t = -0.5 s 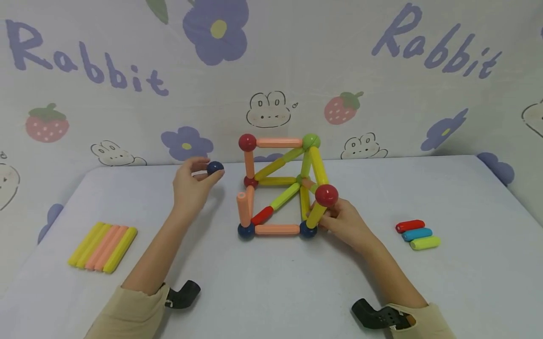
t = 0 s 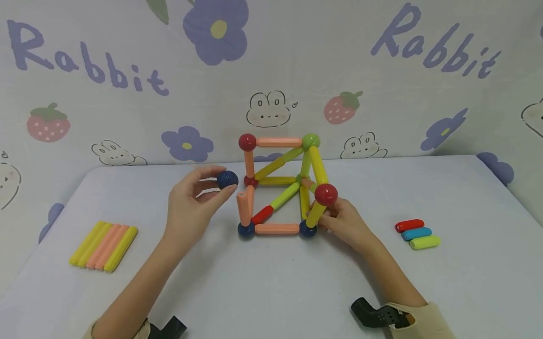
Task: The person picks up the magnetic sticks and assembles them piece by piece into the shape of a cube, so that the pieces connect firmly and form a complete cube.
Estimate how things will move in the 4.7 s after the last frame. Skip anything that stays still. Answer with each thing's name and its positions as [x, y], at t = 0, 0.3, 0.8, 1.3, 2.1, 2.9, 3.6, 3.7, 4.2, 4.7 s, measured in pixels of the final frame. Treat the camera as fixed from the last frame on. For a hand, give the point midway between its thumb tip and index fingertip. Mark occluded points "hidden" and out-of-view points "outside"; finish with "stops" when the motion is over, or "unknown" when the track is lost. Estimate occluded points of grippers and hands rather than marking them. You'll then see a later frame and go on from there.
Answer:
dark blue magnetic ball: [227, 181] [235, 187] [235, 186] [235, 186] [235, 186] [235, 186] [235, 186] [235, 186] [232, 194] [232, 192]
long yellow magnetic stick: [87, 243] [87, 243] [87, 243] [87, 243] hidden [170, 186] [212, 159] [217, 160] [235, 165] [241, 166]
left hand: [240, 179] [245, 184] [220, 187] [134, 210] unknown

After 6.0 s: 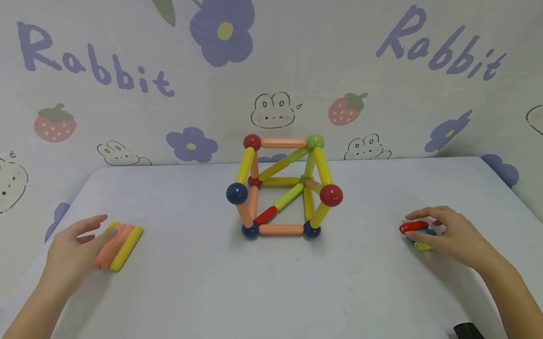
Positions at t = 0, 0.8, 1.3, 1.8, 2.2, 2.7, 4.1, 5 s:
long yellow magnetic stick: [109, 232] [102, 240] [136, 228] [213, 237] [255, 251] [271, 257] [201, 255] [232, 218]
short red magnetic stick: [414, 227] [410, 222] [386, 221] [353, 234] [326, 244] [314, 248] [218, 216] [228, 167]
left hand: [132, 217] [123, 228] [160, 219] [230, 229] [269, 243] [284, 249] [220, 235] [243, 183]
right hand: [400, 221] [396, 218] [376, 219] [343, 230] [317, 239] [305, 245] [326, 190] [324, 190]

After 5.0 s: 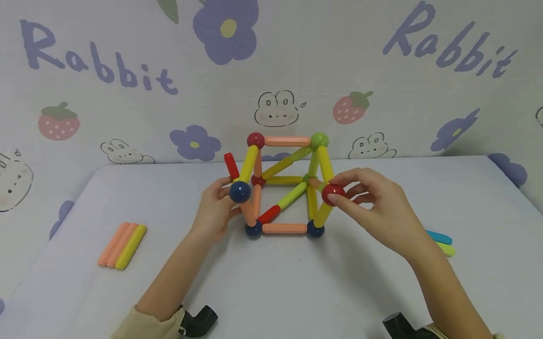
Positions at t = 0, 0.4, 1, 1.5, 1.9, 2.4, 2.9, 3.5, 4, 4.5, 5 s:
dark blue magnetic ball: [240, 192] [240, 192] [240, 192] [240, 192] [240, 192] [240, 192] [241, 189] [238, 160] [248, 140] stops
long yellow magnetic stick: [249, 165] [249, 165] [249, 165] [249, 165] [249, 165] [249, 165] [249, 163] [263, 143] [278, 135] stops
long yellow magnetic stick: [236, 218] [247, 206] [253, 198] [253, 198] [254, 197] [255, 196] [256, 196] [261, 178] [270, 167] stops
short red magnetic stick: [232, 166] [239, 161] [245, 157] [247, 155] [256, 165] [257, 164] [257, 164] [274, 148] [292, 145] stops
left hand: [246, 182] [252, 181] [253, 172] [256, 170] [258, 170] [254, 170] [255, 196] [249, 189] [251, 184] [221, 177] [150, 201]
right hand: [329, 190] [329, 190] [328, 190] [327, 190] [327, 190] [332, 185] [326, 198] [309, 217] [277, 237] [320, 214] [329, 201]

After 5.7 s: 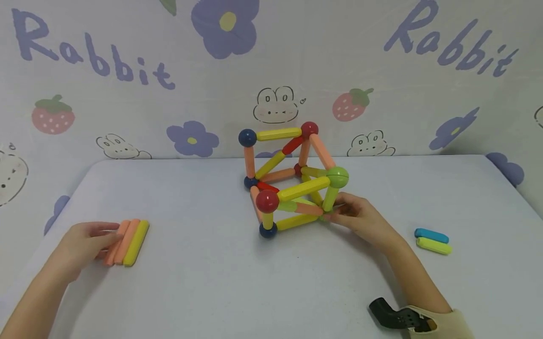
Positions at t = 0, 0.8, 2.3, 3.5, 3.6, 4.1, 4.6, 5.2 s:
long peach magnetic stick: [117, 242] [125, 233] [252, 170] [252, 159] [254, 157] stops
left hand: [137, 223] [149, 217] [256, 163] [259, 185] [259, 184] [235, 191] [280, 213] [292, 199]

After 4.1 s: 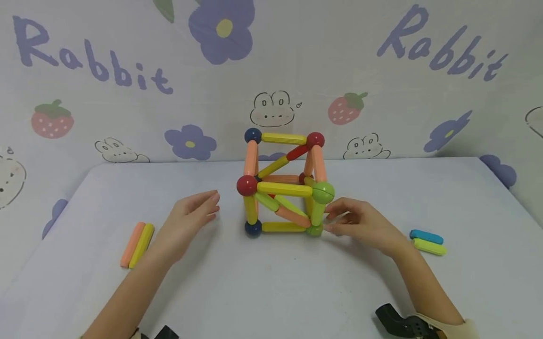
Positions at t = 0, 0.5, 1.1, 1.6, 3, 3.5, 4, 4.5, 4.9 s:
long peach magnetic stick: [132, 245] [132, 245] [132, 245] [132, 245] [145, 232] [210, 237] [262, 240] [287, 252] [288, 255]
short blue magnetic stick: [427, 236] [427, 236] [427, 236] [427, 236] [423, 232] [413, 226] [363, 217] [335, 234] [326, 238]
left hand: [232, 194] [277, 215] [288, 201] [260, 213] [166, 225] [224, 229] [273, 233] [295, 243] [296, 247]
right hand: [323, 216] [316, 214] [316, 216] [335, 213] [406, 222] [395, 218] [353, 212] [323, 231] [314, 236]

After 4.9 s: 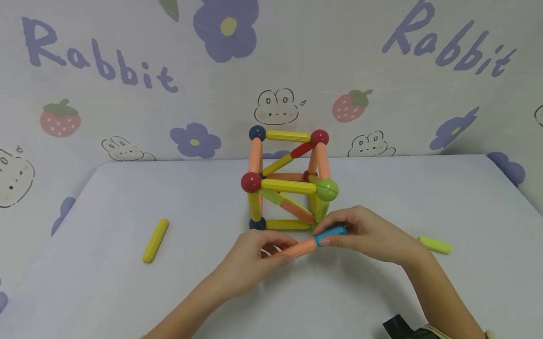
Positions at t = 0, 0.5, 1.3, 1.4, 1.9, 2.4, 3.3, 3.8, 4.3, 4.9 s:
long peach magnetic stick: [293, 252] [282, 255] [259, 196] [251, 178] [254, 152] [260, 150] [276, 169] [276, 169] [278, 169] [277, 163]
short blue magnetic stick: [331, 235] [319, 231] [235, 150] [226, 134] [255, 106] [271, 102] [313, 138] [312, 141] [307, 144] [308, 126]
left hand: [300, 245] [290, 246] [264, 182] [258, 168] [262, 142] [277, 119] [309, 153] [308, 152] [305, 151] [306, 143]
right hand: [318, 234] [328, 217] [317, 217] stops

